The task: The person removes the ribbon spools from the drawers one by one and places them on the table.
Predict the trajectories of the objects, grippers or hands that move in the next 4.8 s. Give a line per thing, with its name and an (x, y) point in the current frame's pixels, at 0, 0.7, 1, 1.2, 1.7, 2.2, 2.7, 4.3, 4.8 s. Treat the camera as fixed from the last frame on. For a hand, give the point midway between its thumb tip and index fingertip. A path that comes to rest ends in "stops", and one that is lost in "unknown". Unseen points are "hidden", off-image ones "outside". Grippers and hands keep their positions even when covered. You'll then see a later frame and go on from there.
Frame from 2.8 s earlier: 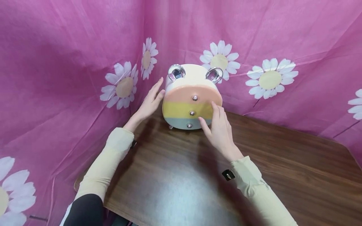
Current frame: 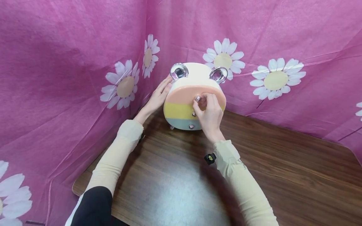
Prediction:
peach drawer with silver knob: (196, 96) (198, 99) (199, 103) (199, 106) (200, 111) stops
white spool of cream ribbon: hidden (199, 95) (199, 95) (199, 95) (199, 95) (199, 95) (199, 95) (202, 107) (201, 106)
right hand: (203, 98) (205, 107) (208, 113) (208, 117) (211, 126) (211, 132) (210, 131) (208, 106) outside

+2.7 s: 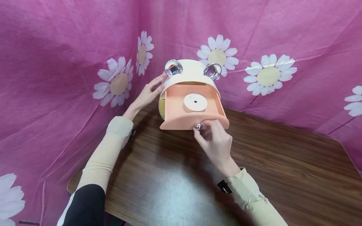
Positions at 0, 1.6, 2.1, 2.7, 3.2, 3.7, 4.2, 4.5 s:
white spool of cream ribbon: (195, 102) (196, 103) (196, 103) (199, 102) (209, 99) (223, 98) (232, 101) (240, 104)
right hand: (204, 127) (203, 102) outside (204, 101) (213, 99) (227, 99) (239, 103) (246, 106)

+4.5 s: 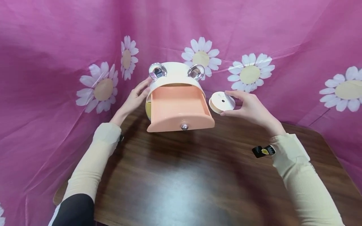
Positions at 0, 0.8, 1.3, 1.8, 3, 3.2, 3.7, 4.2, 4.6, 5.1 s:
white spool of cream ribbon: (222, 102) (237, 124) (238, 134) (234, 140) (233, 144) stops
right hand: (228, 104) (242, 125) (244, 135) (240, 141) (238, 145) (237, 145) (238, 142) (225, 136) (200, 136) (188, 130)

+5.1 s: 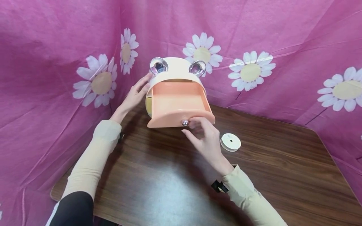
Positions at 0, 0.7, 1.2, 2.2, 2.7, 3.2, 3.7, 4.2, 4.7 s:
peach drawer with silver knob: (180, 107) (180, 106) (179, 104) (178, 95) (177, 92) stops
right hand: (190, 127) (189, 125) (186, 119) (185, 100) (184, 96) (183, 94) (183, 93) (181, 106) (179, 109)

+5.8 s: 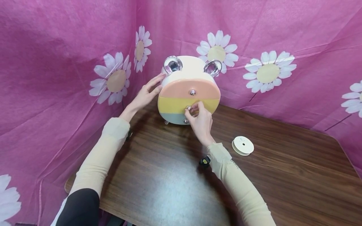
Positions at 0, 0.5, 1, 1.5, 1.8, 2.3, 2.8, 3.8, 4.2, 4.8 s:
yellow drawer with silver knob: (188, 106) (189, 108) (189, 109) (189, 110) (190, 110) (190, 111) (191, 113) stops
right hand: (193, 109) (193, 111) (194, 114) (195, 117) (195, 118) (196, 121) (198, 124) (198, 126) (198, 126) (198, 109)

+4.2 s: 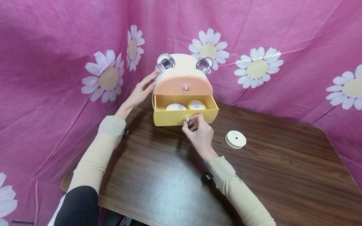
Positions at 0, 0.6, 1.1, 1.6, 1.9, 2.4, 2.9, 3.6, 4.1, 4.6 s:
right hand: (192, 122) (191, 104) (181, 104) (178, 106) (178, 108) (181, 108) (178, 106) (179, 107) (180, 106) (181, 105)

